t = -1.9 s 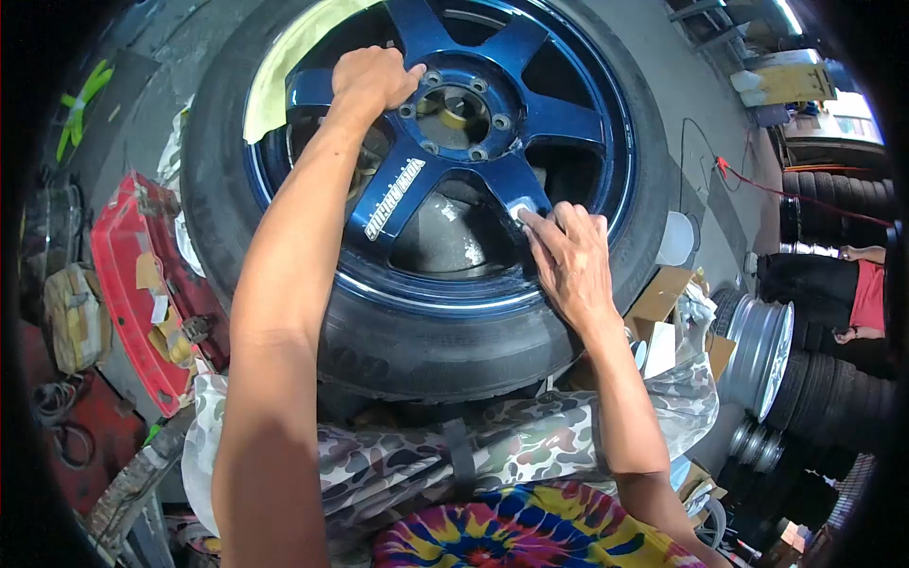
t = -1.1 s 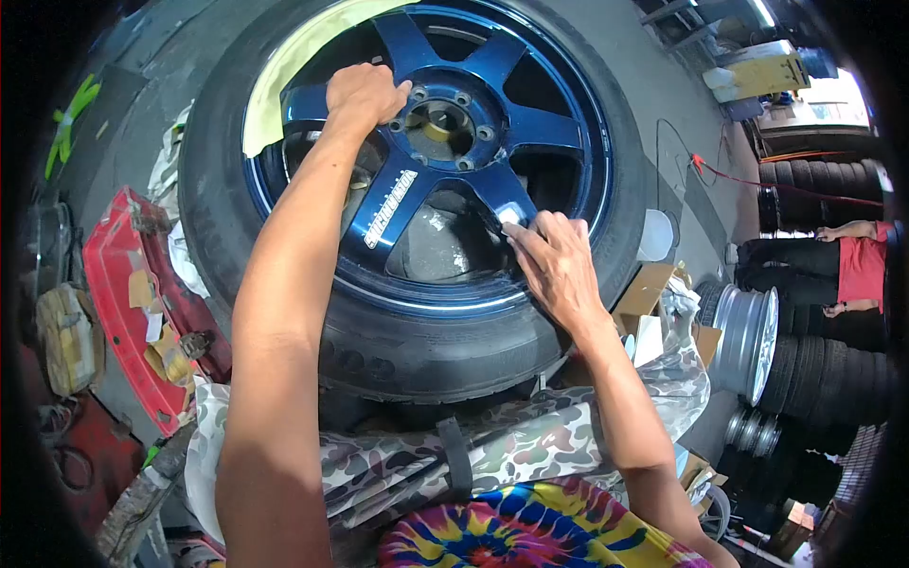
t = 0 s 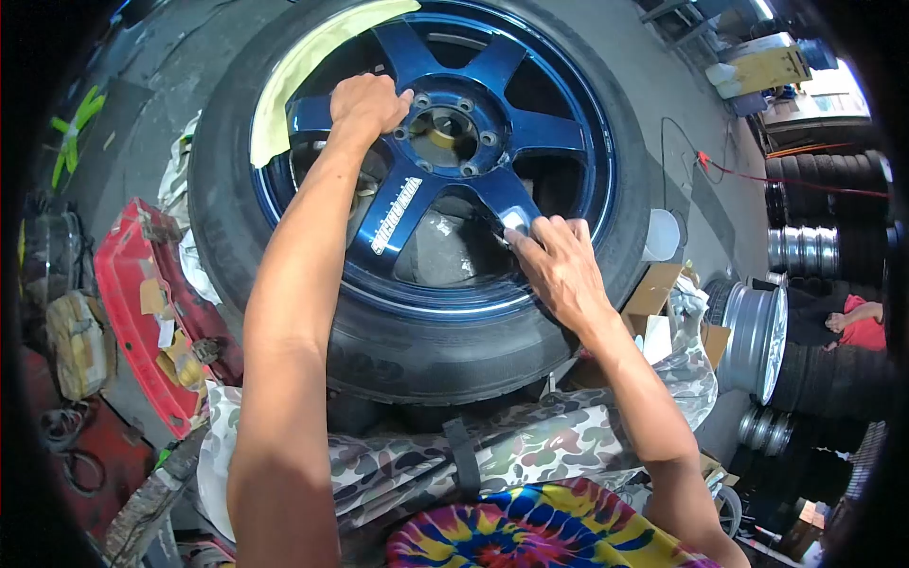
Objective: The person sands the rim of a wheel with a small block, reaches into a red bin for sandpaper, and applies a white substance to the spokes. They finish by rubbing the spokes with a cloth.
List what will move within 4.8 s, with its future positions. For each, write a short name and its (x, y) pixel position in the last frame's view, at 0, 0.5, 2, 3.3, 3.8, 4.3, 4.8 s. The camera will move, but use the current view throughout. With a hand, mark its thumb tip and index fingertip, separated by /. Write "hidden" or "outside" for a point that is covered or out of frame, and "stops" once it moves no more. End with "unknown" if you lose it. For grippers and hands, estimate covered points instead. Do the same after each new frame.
small sanding block with sandpaper: (510, 234) (510, 224) (630, 221) (657, 283) (657, 300) (642, 292) (641, 292)
left hand: (411, 89)/(375, 96) (412, 88)/(375, 95) (468, 128)/(453, 85) (536, 290)/(523, 215) (554, 325)/(531, 252) (528, 269)/(504, 200) (540, 309)/(522, 240)
right hand: (524, 251)/(513, 227) (515, 237)/(510, 215) (617, 231)/(622, 216) (655, 301)/(667, 277) (643, 303)/(655, 284) (632, 300)/(642, 280) (632, 304)/(642, 285)

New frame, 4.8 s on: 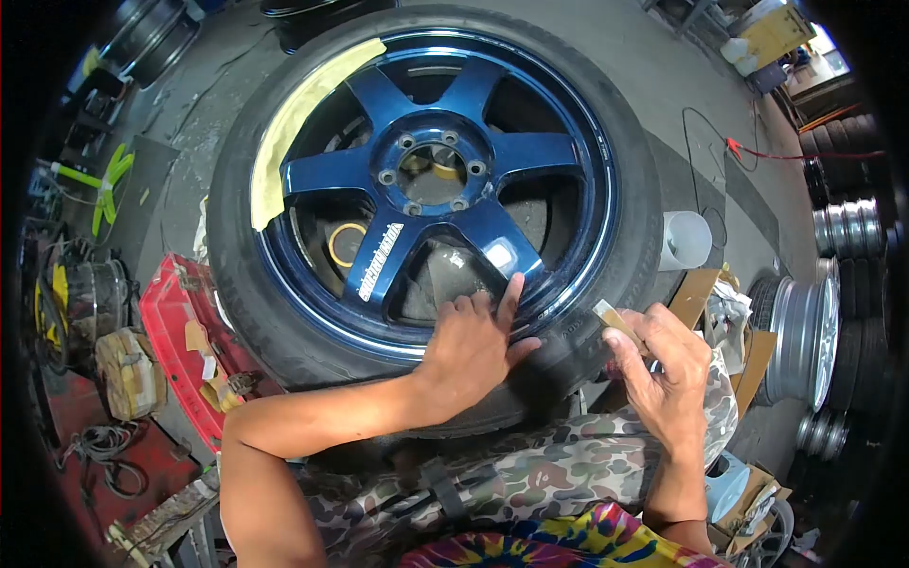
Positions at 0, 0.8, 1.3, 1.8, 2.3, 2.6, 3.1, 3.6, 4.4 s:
small sanding block with sandpaper: (615, 322) (593, 299) (571, 299) (527, 268) (537, 252) (524, 251) (494, 259) (499, 273) (490, 263)
left hand: (530, 342)/(505, 272) (523, 313)/(485, 242) (512, 321)/(475, 247) (513, 322)/(481, 250) (504, 316)/(485, 241) (515, 349)/(508, 274) (451, 196)/(438, 165) (410, 163)/(384, 159) (375, 130)/(352, 154)
right hand: (605, 336)/(615, 314) (606, 325)/(598, 285) (581, 323)/(574, 286) (541, 287)/(529, 260) (548, 272)/(539, 245) (537, 273)/(527, 244) (514, 285)/(494, 249) (518, 295)/(499, 262) (509, 282)/(491, 255)

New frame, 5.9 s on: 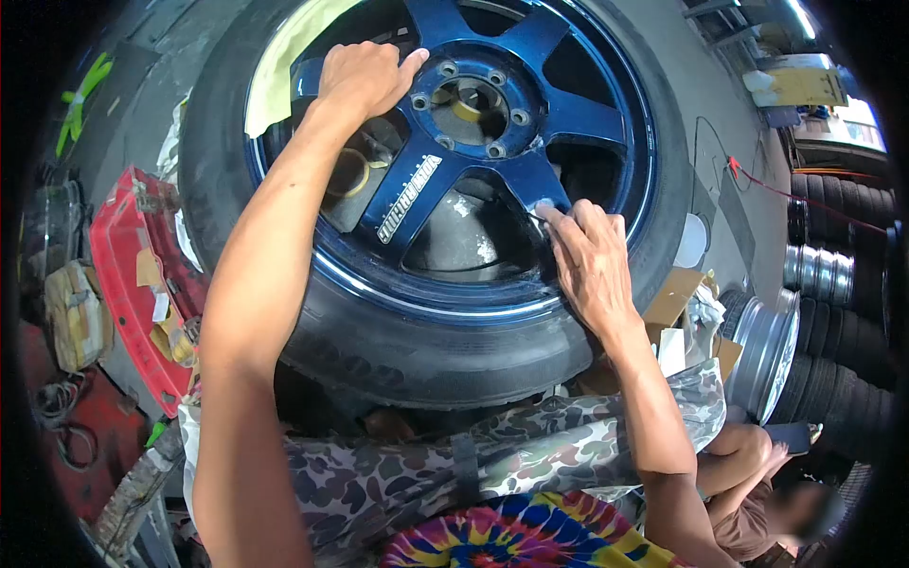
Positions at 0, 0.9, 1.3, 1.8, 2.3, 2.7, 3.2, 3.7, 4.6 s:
small sanding block with sandpaper: (541, 212) (568, 243) (610, 221) (661, 228) (629, 228) (611, 226) (579, 223) (540, 227) (534, 217)
left hand: (428, 51)/(381, 71) (427, 55)/(379, 71) (468, 76)/(439, 51) (554, 340)/(569, 261) (559, 310)/(555, 228) (548, 290)/(549, 223) (551, 274)/(536, 242) (432, 39)/(410, 31) (418, 69)/(385, 54)
right hand: (553, 240)/(546, 211) (563, 238)/(574, 233) (607, 215)/(608, 212) (658, 214)/(654, 220) (616, 221)/(618, 207) (597, 221)/(604, 211) (576, 241)/(581, 222) (550, 254)/(549, 217) (544, 249)/(545, 210)

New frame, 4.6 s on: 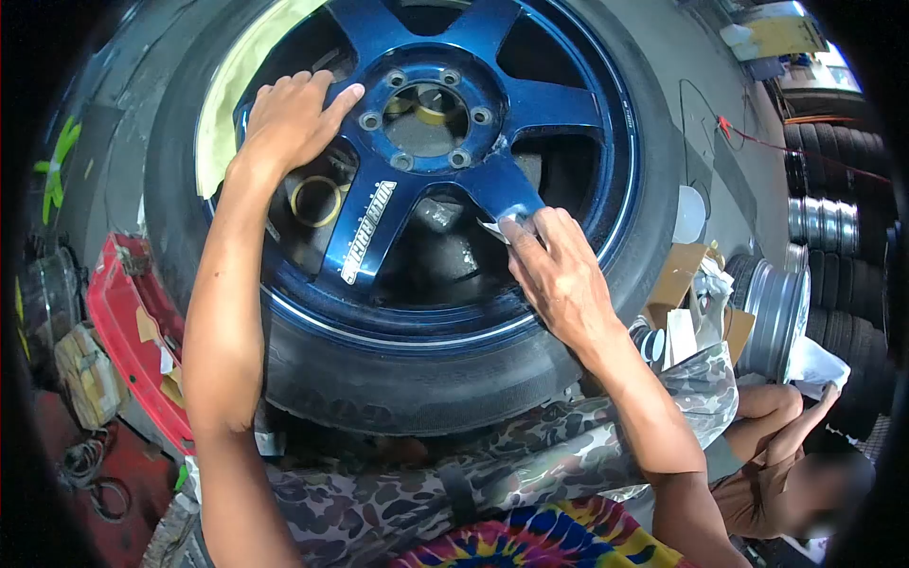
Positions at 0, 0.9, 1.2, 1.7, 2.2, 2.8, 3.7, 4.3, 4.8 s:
small sanding block with sandpaper: (501, 229) (512, 231) (515, 221) (504, 244) (512, 250) (504, 234) (509, 250) (510, 235) (510, 234)
right hand: (519, 260)/(511, 219) (525, 262)/(523, 226) (524, 257)/(523, 219) (520, 264)/(513, 231) (528, 265)/(517, 236) (524, 259)/(510, 226) (524, 266)/(507, 237) (529, 261)/(514, 228) (528, 262)/(515, 229)

